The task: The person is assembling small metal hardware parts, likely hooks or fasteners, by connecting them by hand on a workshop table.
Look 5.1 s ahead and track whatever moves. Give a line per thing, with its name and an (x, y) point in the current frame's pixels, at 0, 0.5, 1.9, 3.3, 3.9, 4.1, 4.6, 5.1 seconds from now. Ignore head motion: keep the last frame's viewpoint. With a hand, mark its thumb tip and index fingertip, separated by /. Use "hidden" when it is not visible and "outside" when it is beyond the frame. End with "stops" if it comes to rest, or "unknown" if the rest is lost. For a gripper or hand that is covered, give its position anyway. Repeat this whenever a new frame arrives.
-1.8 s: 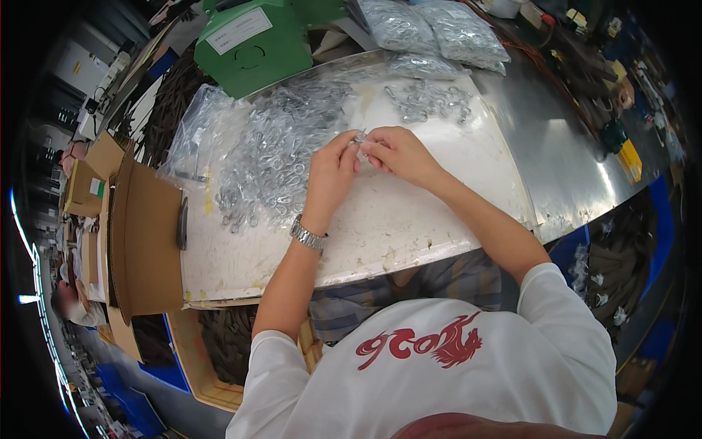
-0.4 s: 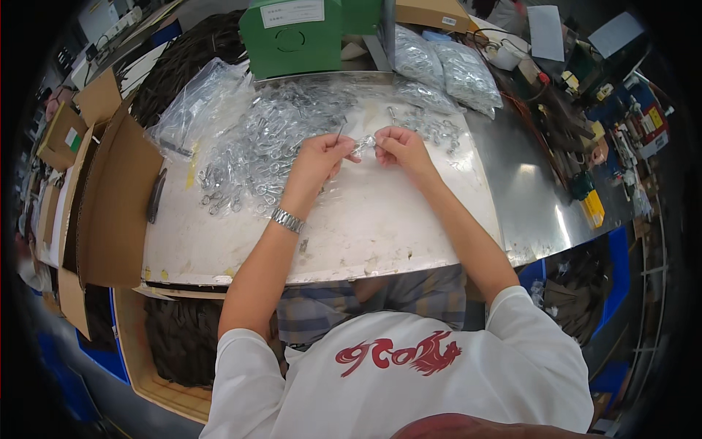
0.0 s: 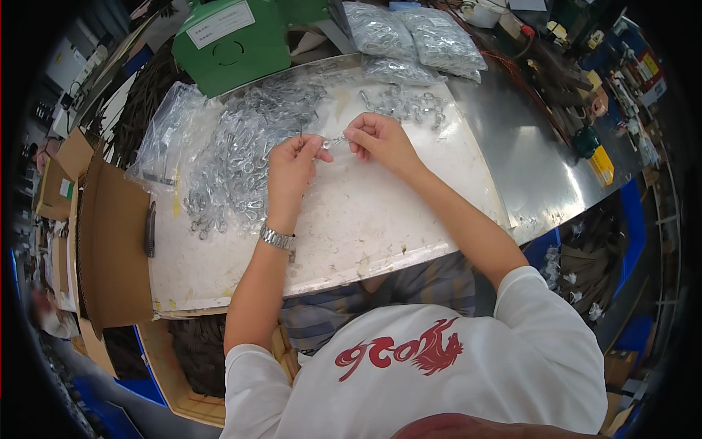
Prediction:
small thread snips with yellow handle: (301, 138) (296, 144) (321, 147) (301, 148) (307, 151) (302, 151) (303, 149) (317, 150)
left hand: (318, 139)/(324, 146) (321, 145)/(322, 141) (344, 151)/(351, 155) (328, 149)/(329, 142) (332, 150)/(329, 139) (330, 149)/(327, 139) (329, 147)/(326, 139) (334, 147)/(333, 139)
right hand: (347, 133)/(349, 139) (349, 130)/(353, 134) (351, 118)/(344, 125) (363, 120)/(341, 130) (358, 124)/(340, 133) (361, 122)/(341, 133) (350, 132)/(336, 138) (340, 137)/(325, 150)

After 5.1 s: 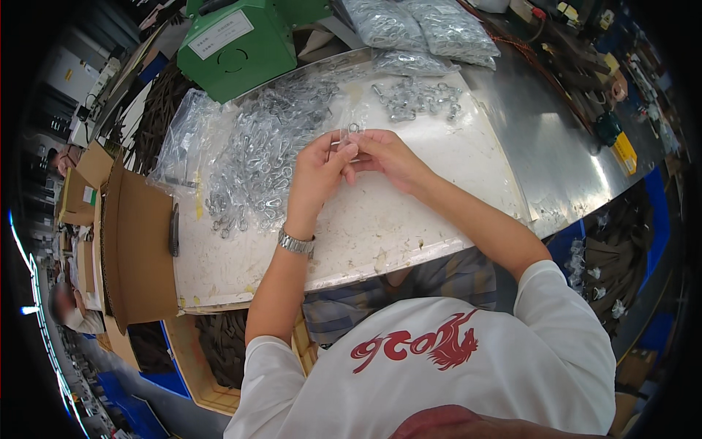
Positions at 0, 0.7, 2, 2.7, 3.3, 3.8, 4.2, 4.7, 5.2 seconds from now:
metal snap hook in clear plastic sleeve: (352, 134) (350, 152) hidden hidden hidden hidden hidden hidden hidden
metal snap hook in clear plastic sleeve: hidden hidden hidden (347, 146) (341, 138) (343, 142) (347, 156) (348, 122) (348, 133)
small thread snips with yellow handle: (331, 147) (314, 145) (277, 128) (322, 133) (315, 140) (311, 139) (335, 144) (304, 139) (341, 148)
left hand: (348, 144)/(347, 135) (343, 143)/(343, 141) (289, 128)/(301, 124) (328, 135)/(328, 129) (329, 138)/(332, 155) (331, 140)/(334, 146) (336, 143)/(334, 146) (324, 132)/(330, 144) (357, 143)/(363, 151)
right hand: (354, 133)/(340, 147) (355, 144)/(346, 155) (397, 99)/(389, 82) (351, 143)/(349, 145) (350, 140)/(349, 144) (350, 145)/(349, 147) (347, 162)/(349, 169) (355, 124)/(346, 129) (354, 124)/(339, 130)

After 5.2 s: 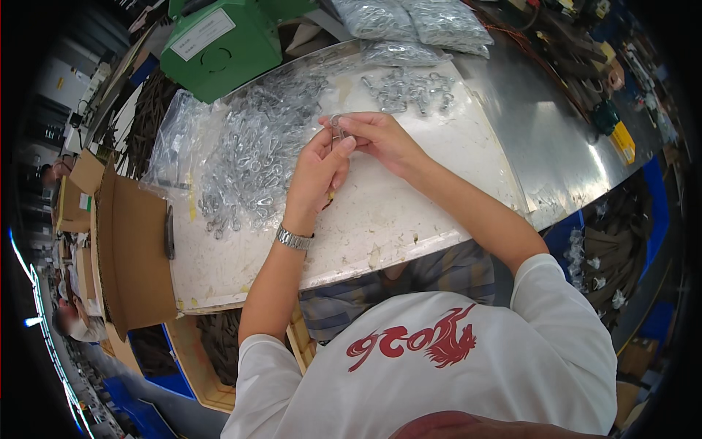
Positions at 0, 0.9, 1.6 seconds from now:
small thread snips with yellow handle: (331, 143) (315, 139) (302, 144)
left hand: (347, 137)/(354, 145) (337, 138)/(346, 139) (335, 138)/(339, 136)
right hand: (344, 117)/(329, 124) (353, 112)/(340, 120) (356, 113)/(344, 121)

